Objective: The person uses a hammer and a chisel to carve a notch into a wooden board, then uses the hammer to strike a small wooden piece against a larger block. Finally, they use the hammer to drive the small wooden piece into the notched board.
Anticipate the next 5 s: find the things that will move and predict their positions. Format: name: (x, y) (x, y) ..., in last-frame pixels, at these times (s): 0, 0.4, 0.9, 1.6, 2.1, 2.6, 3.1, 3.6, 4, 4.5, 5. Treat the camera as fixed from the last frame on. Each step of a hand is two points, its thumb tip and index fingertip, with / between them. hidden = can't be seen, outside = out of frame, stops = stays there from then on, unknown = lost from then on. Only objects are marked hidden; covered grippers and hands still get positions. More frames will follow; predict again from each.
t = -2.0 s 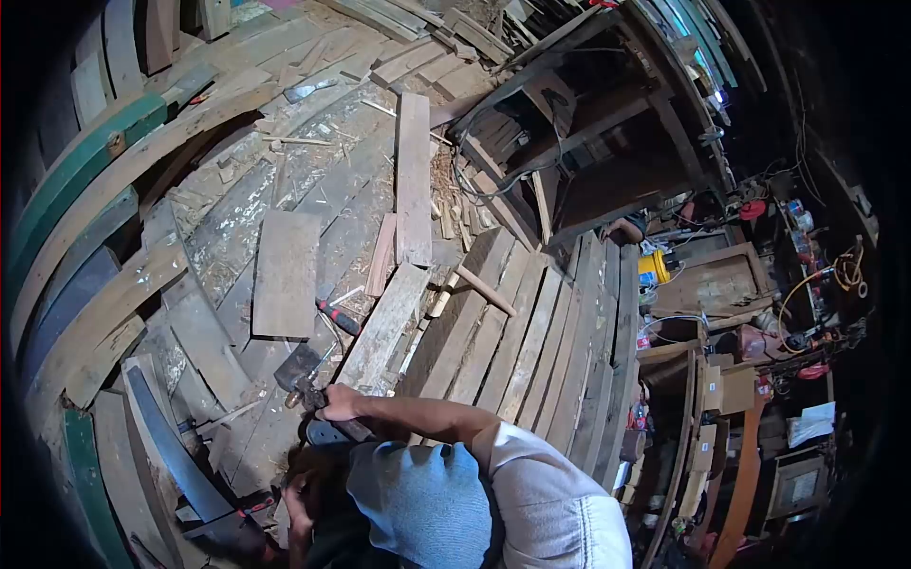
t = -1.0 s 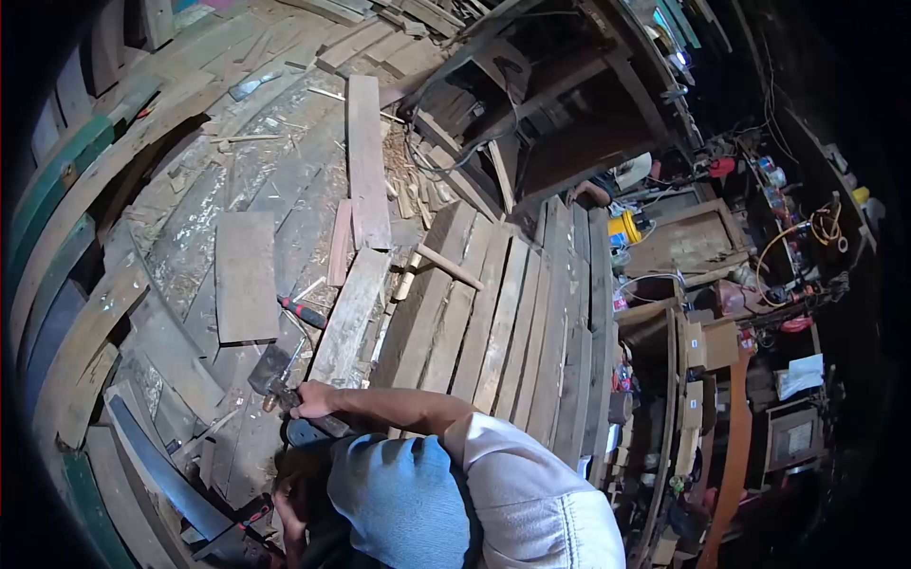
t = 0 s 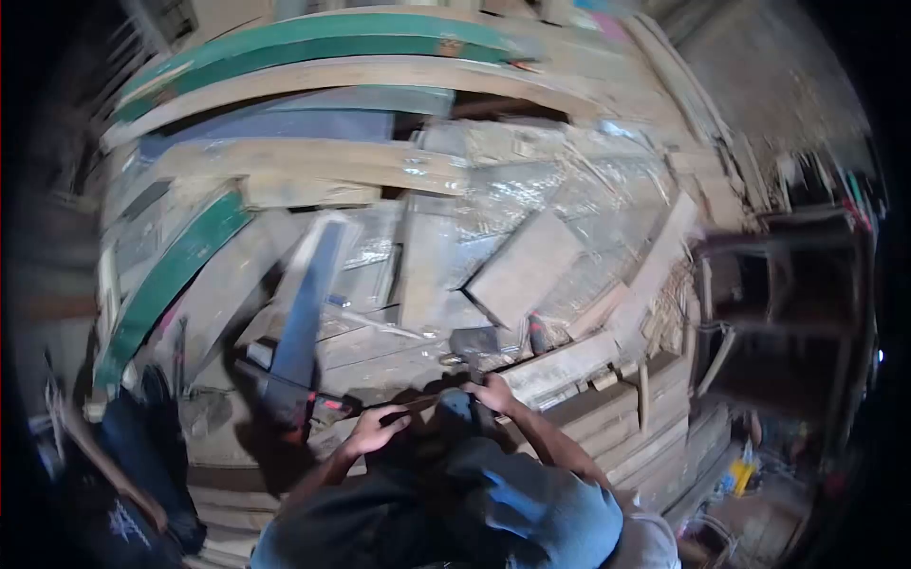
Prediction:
hatchet-style hammer with dark handle: (474, 363) (479, 361) (488, 344) (440, 339) (441, 323) (443, 327) (443, 333) (444, 320) (453, 333) (483, 356) (547, 350)
left hand: (407, 422)/(406, 411) (406, 432)/(407, 413) (404, 429)/(407, 411) (406, 424)/(409, 410) (407, 424)/(412, 410) (407, 425)/(411, 412) (408, 427)/(412, 414) (406, 426)/(411, 411) (407, 427)/(412, 413) (380, 387)/(382, 373) (550, 272)/(546, 243)
right hand: (465, 385)/(471, 385) (466, 386)/(470, 389) (474, 393)/(476, 381) (435, 375)/(437, 362) (432, 369)/(434, 359) (439, 368)/(441, 359) (443, 376)/(444, 366) (443, 367)/(448, 357) (456, 375)/(459, 364) (491, 391)/(497, 380) (545, 374)/(555, 369)

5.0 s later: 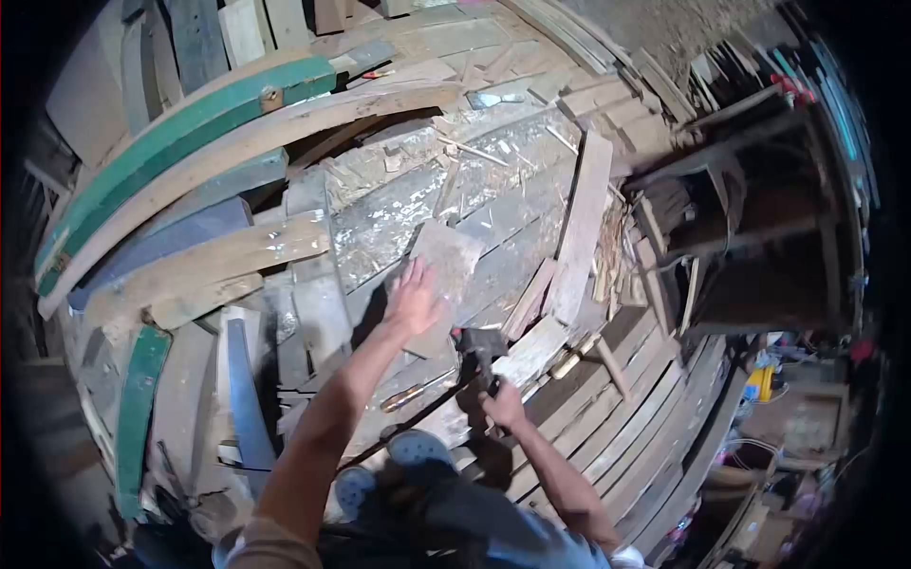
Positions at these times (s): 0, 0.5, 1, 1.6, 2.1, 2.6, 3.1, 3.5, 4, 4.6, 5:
hatchet-style hammer with dark handle: (484, 363) (480, 353) (480, 353) (480, 353) (480, 353) (480, 353) (480, 353) (480, 353) (486, 354) (412, 375) (368, 360)
thin wooden stick: (473, 151) (473, 151) (473, 151) (470, 161) (462, 163) (472, 304) (349, 379) (340, 373) (324, 368) (328, 361) (319, 370)
left hand: (440, 296)/(427, 265) (453, 282)/(430, 252) (449, 277)/(430, 252) (450, 279)/(432, 251) (447, 275)/(430, 252) (404, 269)/(402, 248) (308, 367)/(299, 370) (330, 384)/(317, 384) (318, 380)/(311, 383) (313, 376)/(312, 375) (309, 373)/(309, 380)
right hand: (483, 394)/(495, 382) (524, 269)/(527, 259) (488, 166)/(495, 153) (503, 189)/(504, 181) (487, 188)/(488, 185) (526, 314)/(531, 306) (390, 378)/(386, 369) (413, 376)/(425, 348) (485, 374)/(490, 375) (415, 413)/(423, 417) (380, 398)/(387, 394)

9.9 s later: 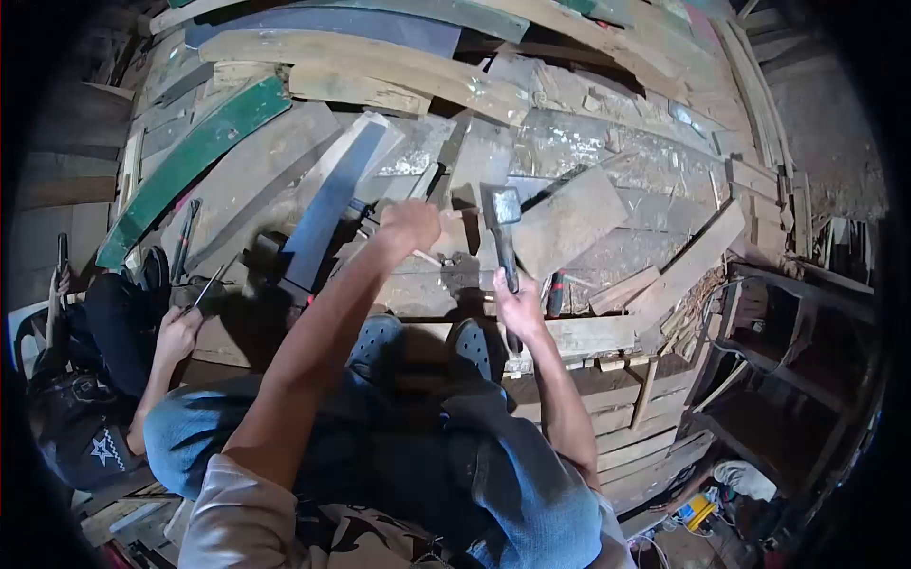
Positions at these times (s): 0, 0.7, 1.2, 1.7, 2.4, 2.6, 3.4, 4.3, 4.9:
hatchet-style hammer with dark handle: (504, 236) (519, 243) (511, 232) (506, 241) (506, 238) (503, 257) (505, 218) (514, 255) (490, 245)
right hand: (495, 271)/(496, 288) (496, 272)/(495, 288) (498, 266)/(499, 288) (493, 271)/(500, 294) (489, 270)/(494, 293) (490, 288)/(494, 311) (491, 254)/(497, 279) (505, 288)/(499, 311) (492, 274)/(485, 300)

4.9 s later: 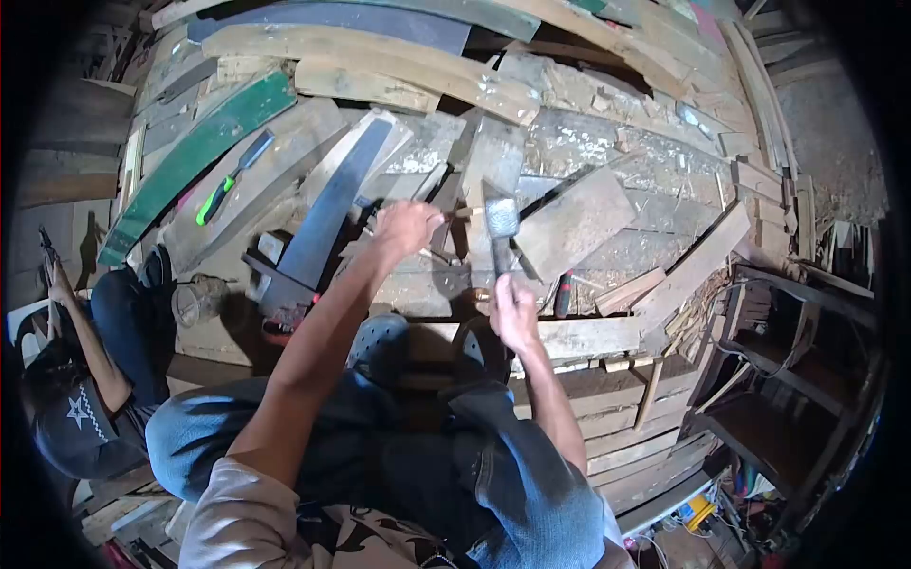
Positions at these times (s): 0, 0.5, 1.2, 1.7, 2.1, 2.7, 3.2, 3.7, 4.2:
hatchet-style hammer with dark handle: (501, 246) (501, 247) (499, 243) (562, 242) (519, 262) (513, 237) (552, 246) (521, 243) (515, 242)
right hand: (503, 275)/(495, 302) (506, 273)/(499, 303) (506, 270)/(494, 302) (540, 268)/(518, 286) (519, 283)/(505, 315) (521, 261)/(508, 291) (543, 275)/(527, 305) (519, 271)/(509, 299) (518, 268)/(506, 302)

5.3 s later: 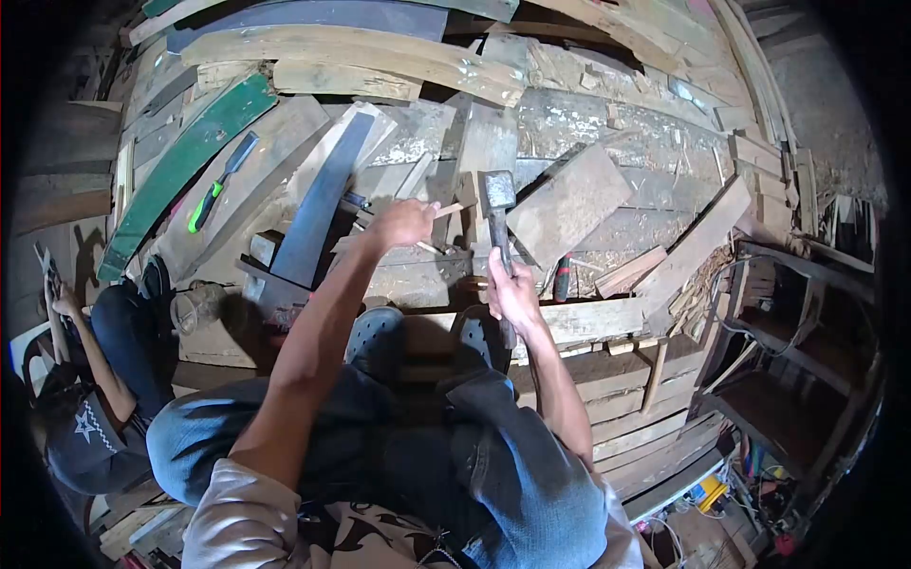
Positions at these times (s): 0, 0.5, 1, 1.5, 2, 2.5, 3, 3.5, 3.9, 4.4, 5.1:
hatchet-style hammer with dark handle: (498, 219) (495, 225) (544, 222) (498, 248) (513, 271) (505, 251) (504, 237) (509, 244) (516, 256) (504, 238) (508, 229)
thin wooden stick: (443, 212) (442, 211) (447, 207) (444, 211) (462, 208) (451, 205) (450, 213) (455, 209) (470, 206) (461, 213) (456, 206)
left hand: (439, 205)/(424, 234) (435, 204)/(420, 229) (433, 211)/(421, 226) (438, 204)/(423, 220) (450, 216)/(444, 212) (460, 222)/(462, 202) (443, 217)/(432, 217) (443, 215)/(436, 220) (447, 216)/(438, 214) (454, 217)/(437, 226) (446, 209)/(439, 209)
right hand: (494, 250)/(497, 281) (493, 258)/(498, 286) (510, 266)/(504, 285) (483, 280)/(490, 305) (500, 297)/(496, 318) (501, 277)/(494, 301) (502, 263)/(496, 286) (504, 267)/(501, 282) (520, 277)/(496, 305) (506, 261)/(497, 291) (513, 252)/(503, 287)

